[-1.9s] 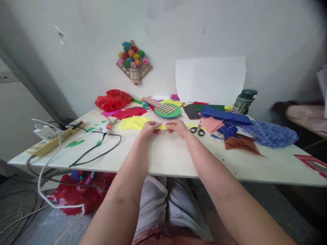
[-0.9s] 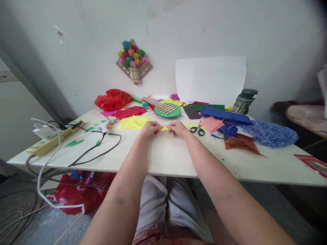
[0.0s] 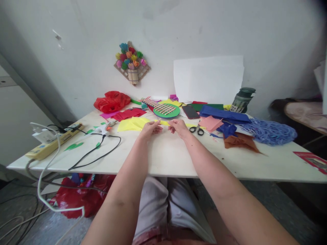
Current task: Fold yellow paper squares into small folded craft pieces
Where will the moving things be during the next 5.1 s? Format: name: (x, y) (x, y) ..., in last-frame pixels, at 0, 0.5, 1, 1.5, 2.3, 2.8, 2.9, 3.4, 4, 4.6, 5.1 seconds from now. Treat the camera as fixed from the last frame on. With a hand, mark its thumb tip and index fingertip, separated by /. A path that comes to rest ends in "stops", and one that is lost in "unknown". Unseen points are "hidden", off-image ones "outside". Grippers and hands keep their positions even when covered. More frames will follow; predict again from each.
yellow paper folded into a strip: (165, 123) (165, 125) (163, 125) (165, 129) (162, 125) (162, 128) (163, 130) (163, 131) (162, 131) (160, 126) (158, 125)
left hand: (160, 121)/(161, 125) (161, 124)/(160, 127) (159, 123)/(159, 126) (162, 126)/(161, 129) (159, 120)/(157, 125) (162, 124)/(159, 129) (162, 125)/(159, 129) (163, 125)/(160, 128) (162, 124)/(158, 128) (157, 120)/(154, 125) (151, 117)/(152, 123)
right hand: (168, 122)/(169, 124) (169, 120)/(169, 125) (167, 123)/(167, 128) (164, 126)/(166, 130) (163, 127)/(165, 130) (162, 129)/(164, 132) (161, 129)/(163, 132) (162, 129)/(164, 132) (161, 130)/(163, 133) (161, 129)/(162, 131) (163, 127)/(165, 129)

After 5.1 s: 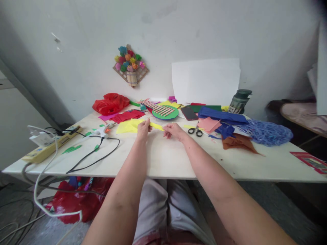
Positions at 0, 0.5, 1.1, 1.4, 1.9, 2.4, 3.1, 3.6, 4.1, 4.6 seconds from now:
yellow paper folded into a strip: (157, 127) (171, 115) (174, 119) (173, 126) (170, 126) hidden hidden hidden hidden hidden
yellow paper square: (134, 125) (134, 125) (140, 125) (140, 125) (141, 124) (154, 122) (161, 132) (163, 137) stops
left hand: (150, 119)/(150, 125) (146, 117)/(150, 121) (136, 122)/(134, 117) (138, 127)/(133, 124) (137, 126)/(133, 122) (148, 121)/(145, 116) (150, 122)/(150, 116) (160, 129)/(161, 127) (159, 128)/(158, 129) (161, 131)/(159, 131)
right hand: (162, 128)/(163, 131) (177, 117)/(177, 118) (182, 120)/(180, 119) (181, 123)/(181, 124) (169, 126)/(167, 124) (165, 124)/(164, 120) (166, 125)/(166, 126) (165, 128)/(166, 129) stops

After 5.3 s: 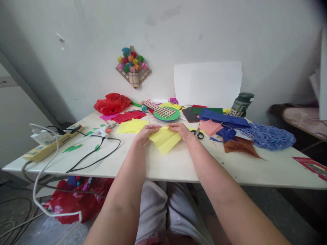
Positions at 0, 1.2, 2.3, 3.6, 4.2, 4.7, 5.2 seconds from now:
yellow paper square: (165, 140) (165, 140) (164, 141) (164, 141) (165, 142) (163, 141) (163, 129)
left hand: (159, 130)/(161, 127) (161, 129)/(160, 131) (161, 130)/(160, 132) (163, 130)/(162, 132) (162, 129)/(160, 133) (159, 125)/(159, 132) (157, 124)/(157, 126)
right hand: (170, 129)/(168, 126) (167, 130)/(166, 125) (167, 129)/(167, 131) (166, 130)/(167, 133) (165, 130)/(169, 133) (166, 130)/(168, 132) (171, 121)/(168, 123)

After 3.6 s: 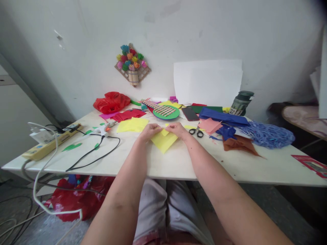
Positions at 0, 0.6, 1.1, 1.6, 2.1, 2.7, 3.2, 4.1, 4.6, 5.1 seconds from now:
yellow paper square: (164, 140) (164, 140) (163, 140) (162, 128) (165, 130) (164, 133) (165, 134) (164, 135) stops
left hand: (163, 129)/(162, 130) (162, 128)/(160, 131) (159, 123)/(159, 131) (156, 122)/(156, 124) (157, 123)/(158, 127) (161, 124)/(159, 127) (161, 125)/(160, 128) (159, 124)/(158, 126) stops
right hand: (166, 129)/(167, 131) (165, 129)/(169, 132) (166, 128)/(167, 130) (171, 120)/(167, 122) (167, 128)/(166, 126) (165, 128)/(164, 127) (165, 130)/(165, 127) (165, 126)/(164, 127) (166, 125)/(164, 122) (166, 128)/(163, 125)

